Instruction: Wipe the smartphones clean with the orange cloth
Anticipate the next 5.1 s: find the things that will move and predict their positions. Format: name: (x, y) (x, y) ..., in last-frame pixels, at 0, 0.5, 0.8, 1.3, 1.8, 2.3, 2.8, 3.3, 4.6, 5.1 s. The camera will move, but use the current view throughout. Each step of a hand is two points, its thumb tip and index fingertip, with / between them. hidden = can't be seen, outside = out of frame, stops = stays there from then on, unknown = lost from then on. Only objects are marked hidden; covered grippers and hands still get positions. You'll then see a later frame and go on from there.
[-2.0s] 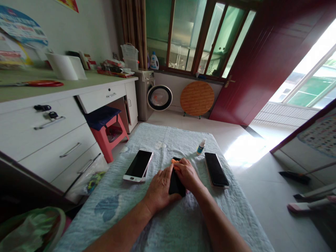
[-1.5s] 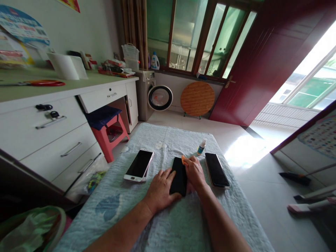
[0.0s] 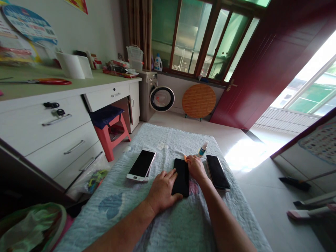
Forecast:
small orange cloth: (186, 159) (188, 178) (189, 183) (185, 163) (183, 182) (184, 167) (180, 169) (179, 173) stops
right hand: (189, 159)/(186, 162) (190, 178)/(186, 181) (191, 182)/(187, 186) (189, 165)/(185, 165) (188, 186)/(183, 190) (188, 170)/(184, 171) (183, 172)/(179, 175) (183, 177)/(178, 180) (183, 174)/(179, 177) (183, 174)/(179, 177)

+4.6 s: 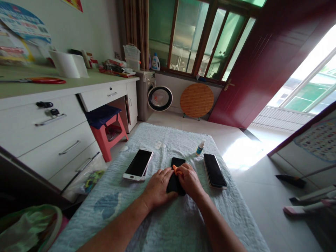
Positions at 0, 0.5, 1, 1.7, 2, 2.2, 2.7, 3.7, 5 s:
small orange cloth: (176, 170) (176, 170) (178, 168) (182, 166) (182, 165) (180, 162) (172, 158) (173, 155) (184, 176)
right hand: (180, 173)/(176, 176) (180, 173)/(177, 176) (177, 179)/(172, 183) (185, 168)/(181, 171) (185, 167)/(182, 169) (181, 161)/(179, 166) (172, 156)/(172, 161) (175, 155)/(174, 158) (186, 178)/(184, 181)

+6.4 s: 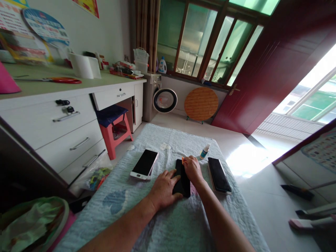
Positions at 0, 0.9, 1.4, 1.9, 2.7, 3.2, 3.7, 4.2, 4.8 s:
small orange cloth: (184, 161) (183, 158) (181, 158) (177, 156) (175, 159) (171, 162) (173, 161) (174, 159) (188, 160)
right hand: (185, 160)/(183, 164) (186, 158)/(185, 161) (183, 159)/(181, 162) (180, 158)/(178, 162) (178, 158)/(175, 162) (173, 163)/(172, 166) (174, 168)/(172, 173) (177, 157)/(176, 162) (189, 161)/(188, 164)

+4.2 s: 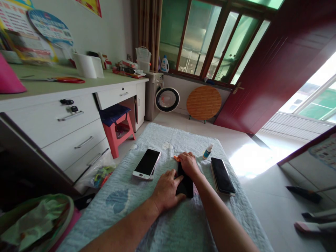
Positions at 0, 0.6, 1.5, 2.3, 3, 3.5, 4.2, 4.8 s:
small orange cloth: (176, 159) (190, 160) (190, 172) (185, 180) (188, 168) (190, 186) (192, 178) (191, 186)
left hand: (187, 197)/(184, 178) (186, 197)/(183, 177) (186, 197)/(183, 178) (184, 197)/(183, 179) (184, 197)/(182, 179) (183, 196)/(182, 179) (183, 196)/(182, 179) (180, 185)/(182, 180)
right hand: (179, 157)/(178, 161) (192, 161)/(190, 164) (190, 164)/(187, 166) (190, 187)/(184, 190) (189, 172)/(185, 174) (194, 191)/(187, 194) (194, 182)/(190, 182) (197, 191)/(190, 190)

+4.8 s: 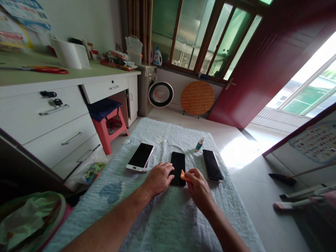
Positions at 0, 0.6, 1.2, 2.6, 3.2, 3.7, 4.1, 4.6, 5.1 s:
small orange cloth: (184, 176) (173, 176) (181, 180) (179, 173) (177, 161) (173, 172) (176, 162) (174, 179) (180, 161)
left hand: (173, 176)/(175, 171) (170, 174)/(176, 170) (172, 177)/(177, 171) (172, 176)/(177, 169) (176, 185)/(177, 162) (176, 187)/(175, 159) stops
right hand: (189, 180)/(182, 180) (173, 185)/(169, 185) (183, 183)/(180, 186) (179, 174)/(179, 179) (176, 166)/(174, 169) (177, 174)/(171, 176) (179, 165)/(173, 166) (181, 179)/(173, 184) (183, 163)/(178, 163)

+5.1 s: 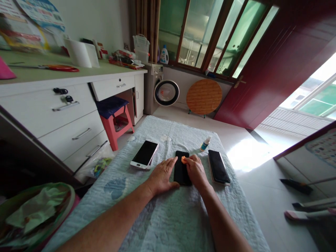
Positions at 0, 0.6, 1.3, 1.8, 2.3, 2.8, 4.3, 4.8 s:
small orange cloth: (184, 160) (181, 177) (185, 167) (184, 168) (175, 165) (175, 170) (182, 174) (182, 155)
left hand: (179, 186)/(179, 158) (179, 185)/(179, 159) (179, 185)/(181, 169) (178, 184)/(180, 177) (176, 181)/(182, 179) (174, 183)/(182, 178) (180, 179)/(181, 180) (179, 180)/(179, 183)
right hand: (188, 163)/(182, 162) (186, 177)/(178, 181) (188, 170)/(181, 171) (189, 170)/(182, 169) (177, 165)/(173, 168) (175, 171)/(173, 174) (186, 177)/(181, 182) (182, 156)/(179, 159)

